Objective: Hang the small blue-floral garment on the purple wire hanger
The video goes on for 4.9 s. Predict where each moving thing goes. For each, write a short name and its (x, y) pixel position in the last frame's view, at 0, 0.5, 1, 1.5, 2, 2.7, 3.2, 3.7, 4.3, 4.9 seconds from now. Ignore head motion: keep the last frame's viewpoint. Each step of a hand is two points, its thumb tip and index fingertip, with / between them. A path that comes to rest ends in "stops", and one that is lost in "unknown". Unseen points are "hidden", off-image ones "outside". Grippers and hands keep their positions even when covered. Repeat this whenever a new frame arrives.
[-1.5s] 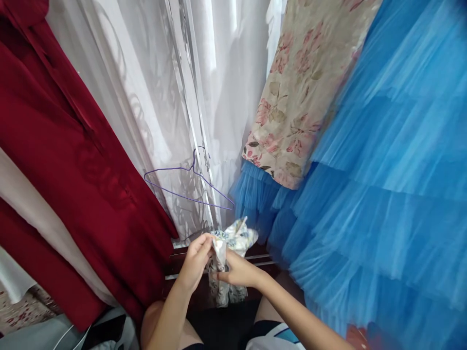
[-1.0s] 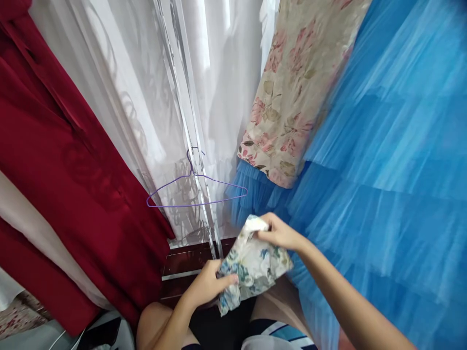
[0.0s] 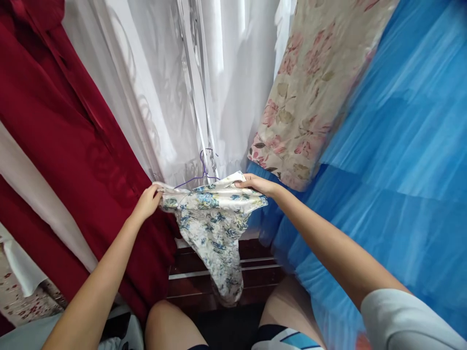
small white garment with blue flowers: (213, 226) (219, 239) (226, 260) (179, 292) (223, 231) (221, 250) (219, 242) (221, 246) (226, 234) (224, 235)
purple wire hanger: (203, 180) (203, 180) (167, 197) (179, 252) (231, 176) (218, 188) stops
left hand: (165, 193)/(166, 192) (179, 192)/(178, 195) (175, 195)/(180, 203) (215, 205)/(225, 217) (173, 249)/(191, 237) (206, 281)/(206, 280) unknown
right hand: (236, 187)/(232, 187) (256, 189)/(254, 195) (231, 216)/(219, 228) (240, 239)/(242, 252) (275, 194)/(269, 196) (297, 244)/(288, 245) (229, 250)/(234, 263) (242, 256)/(244, 275) (236, 248)/(231, 262) (225, 193)/(220, 200)

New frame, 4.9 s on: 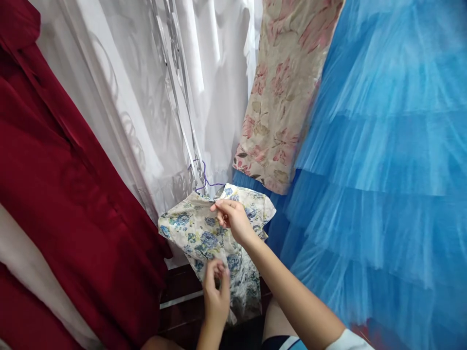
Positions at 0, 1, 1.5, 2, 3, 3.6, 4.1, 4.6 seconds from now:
small white garment with blue flowers: (219, 245) (219, 241) (230, 229) (229, 228) (241, 297) (248, 286) (200, 254) (213, 243)
left hand: (226, 267)/(225, 264) (205, 195)/(207, 199) (168, 224)/(169, 231) (169, 229)/(172, 227) (236, 259)/(237, 267) (200, 287)/(196, 283) (166, 230)/(162, 221) (188, 212)/(177, 217)
right hand: (217, 202)/(212, 210) (221, 213)/(222, 224) (233, 237)/(233, 249) (228, 245)/(226, 259) unknown

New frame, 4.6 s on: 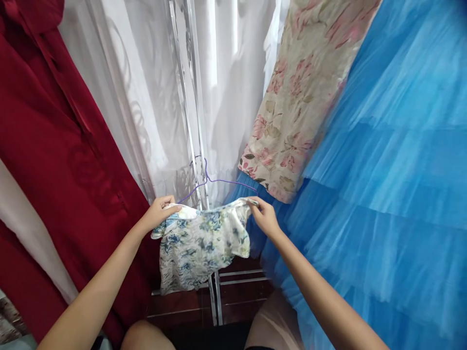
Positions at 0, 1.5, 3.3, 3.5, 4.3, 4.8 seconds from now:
small white garment with blue flowers: (203, 243) (212, 252) hidden (194, 260) (197, 248) (192, 252)
left hand: (182, 208)/(170, 212) (154, 215)/(155, 220) unknown
right hand: (250, 204)/(243, 203) (258, 200)/(246, 203) (240, 298)/(231, 308) (218, 277)/(217, 277) (206, 266)/(209, 276) (194, 207)/(195, 212)

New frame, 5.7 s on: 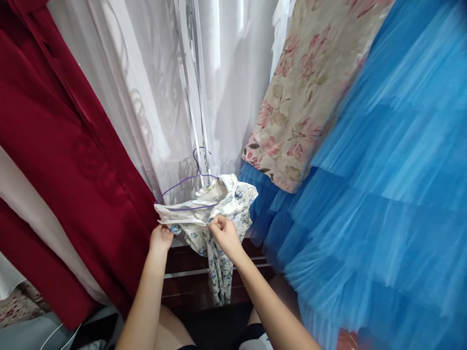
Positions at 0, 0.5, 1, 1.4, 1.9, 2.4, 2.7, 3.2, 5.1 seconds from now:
small white garment with blue flowers: (217, 222) (230, 266) (254, 259) (266, 270) (226, 228) (205, 231) (206, 225) (207, 224) (207, 230)
purple wire hanger: (198, 187) (198, 187) (198, 187) (198, 187) (198, 187) (198, 187) (198, 187) (198, 187) (208, 173)
left hand: (165, 216)/(165, 215) (219, 231)/(222, 231) (242, 293)/(243, 291) (249, 276)/(252, 274) (203, 239)/(203, 243) (153, 206)/(159, 204) (157, 191)/(162, 184) (155, 190)/(163, 187) (177, 232)/(174, 222)
right hand: (211, 225)/(214, 230) (227, 261)/(228, 253) (256, 228)/(257, 231) (267, 226)/(270, 231) (232, 183)/(232, 185) (227, 193)/(224, 193) (227, 193)/(222, 193) (230, 191)/(226, 192) (263, 185)/(258, 189)

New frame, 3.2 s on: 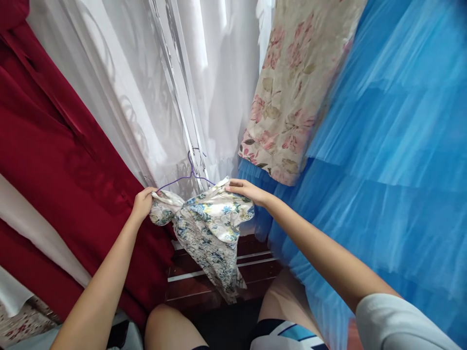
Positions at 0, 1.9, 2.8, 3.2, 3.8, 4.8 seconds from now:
small white garment with blue flowers: (208, 226) (207, 231) (212, 235) (224, 227) (221, 232) (230, 225)
purple wire hanger: (193, 183) (202, 176) (205, 183) stops
left hand: (153, 196)/(162, 192) (178, 237)/(175, 226) (199, 265)/(189, 254) (228, 256)/(228, 252) (223, 247)/(224, 242) (194, 223)/(196, 228)
right hand: (227, 190)/(224, 191) (259, 182)/(254, 186) (219, 250)/(225, 262) (222, 239)/(223, 248) (212, 189)/(209, 196) (243, 221)/(239, 226)

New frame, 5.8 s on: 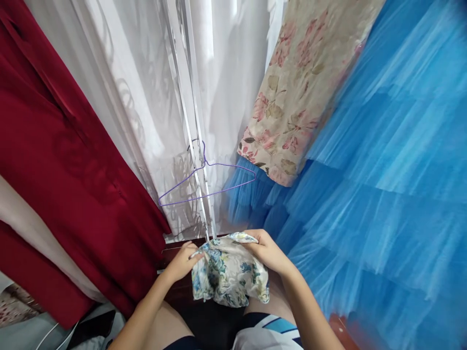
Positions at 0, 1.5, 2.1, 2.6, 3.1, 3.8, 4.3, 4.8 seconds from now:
small white garment with blue flowers: (230, 272) (213, 226) (207, 228) (196, 233) (205, 234) (187, 277) (195, 246) (199, 232)
purple wire hanger: (207, 179) (207, 179) (207, 179) (207, 179) (207, 179) hidden hidden (196, 183)
left hand: (205, 255)/(199, 262) (160, 192)/(158, 185) (151, 191)/(147, 182) (148, 191)/(140, 181) (148, 198)/(144, 193) unknown
right hand: (241, 241)/(243, 250) (247, 191)/(246, 193) (248, 189)/(224, 199) unknown

